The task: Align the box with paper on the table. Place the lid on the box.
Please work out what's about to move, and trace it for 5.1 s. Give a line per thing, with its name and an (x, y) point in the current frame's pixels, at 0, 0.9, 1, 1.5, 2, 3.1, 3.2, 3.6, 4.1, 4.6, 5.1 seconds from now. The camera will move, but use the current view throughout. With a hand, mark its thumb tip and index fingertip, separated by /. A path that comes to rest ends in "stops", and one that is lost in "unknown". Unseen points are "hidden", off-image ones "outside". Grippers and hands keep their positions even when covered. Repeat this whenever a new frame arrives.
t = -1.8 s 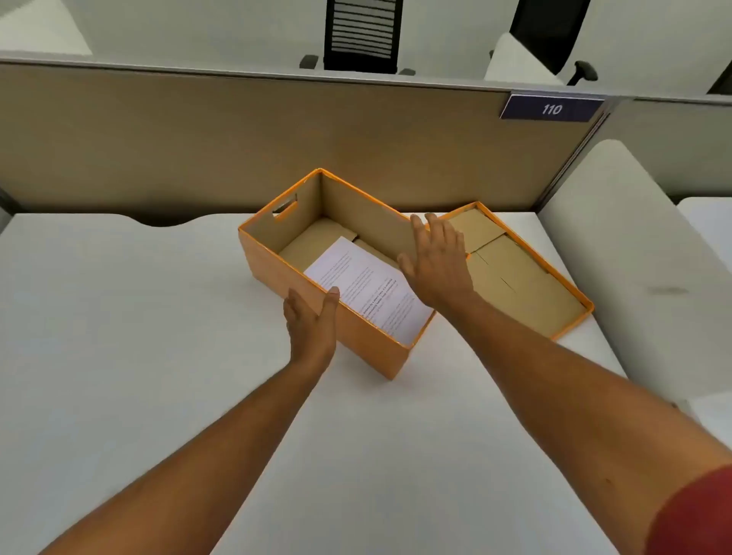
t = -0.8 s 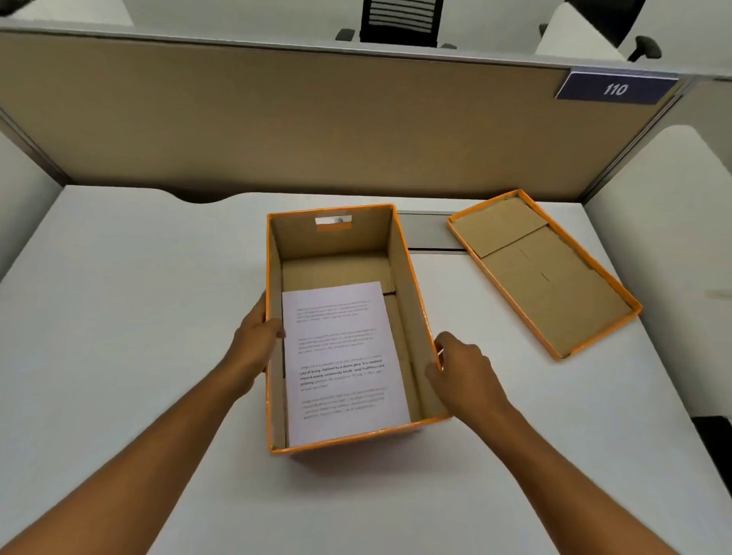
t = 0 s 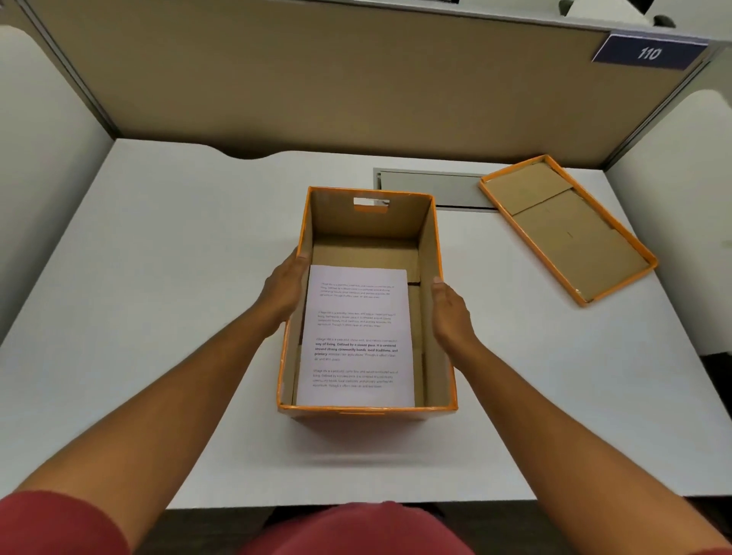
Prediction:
orange cardboard box with paper: (366, 300) (366, 335) (366, 338) (366, 342) (362, 342) (333, 339) stops
orange box lid: (567, 229) (567, 229) (567, 229) (567, 229) (567, 229) (563, 266) (562, 280) (532, 295) (538, 329) (535, 300) (474, 317)
left hand: (304, 249)/(303, 251) (279, 284)/(288, 311) (281, 287)/(290, 314) (286, 290)/(292, 316) (300, 300)/(279, 269) (528, 301)/(504, 288) (526, 297)/(495, 283) (517, 307)/(505, 285) (520, 344)/(487, 311) (629, 278)/(585, 251) (513, 288)/(478, 247)
right hand: (438, 278)/(432, 281) (434, 295)/(422, 320) (435, 300)/(425, 325) (433, 306)/(425, 333) (437, 306)/(417, 323) (542, 342)/(549, 342) (540, 353)/(541, 360) (580, 300)/(608, 277) (614, 319)/(635, 299) (637, 286)/(642, 266) (544, 318)/(526, 324)

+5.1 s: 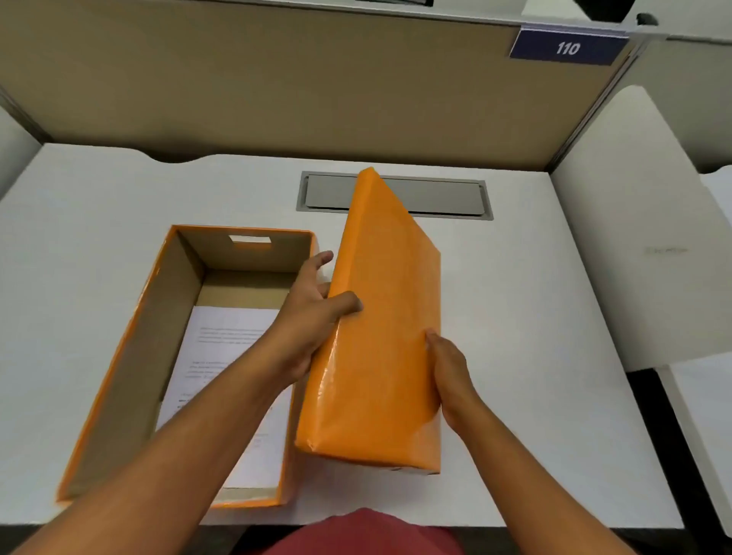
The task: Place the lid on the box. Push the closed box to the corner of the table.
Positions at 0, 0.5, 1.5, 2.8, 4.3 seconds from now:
orange cardboard box with paper: (200, 360) (200, 360) (247, 372) (256, 375) (66, 283)
orange box lid: (377, 326) (187, 355) (164, 364) (198, 347) outside
left hand: (361, 297)/(337, 252) (136, 306)/(137, 288) (129, 340)/(130, 320) (147, 257)/(153, 251) outside
right hand: (431, 329)/(423, 335) (296, 349)/(331, 323) (278, 356)/(295, 337) (299, 262)/(313, 270) outside/(85, 235)

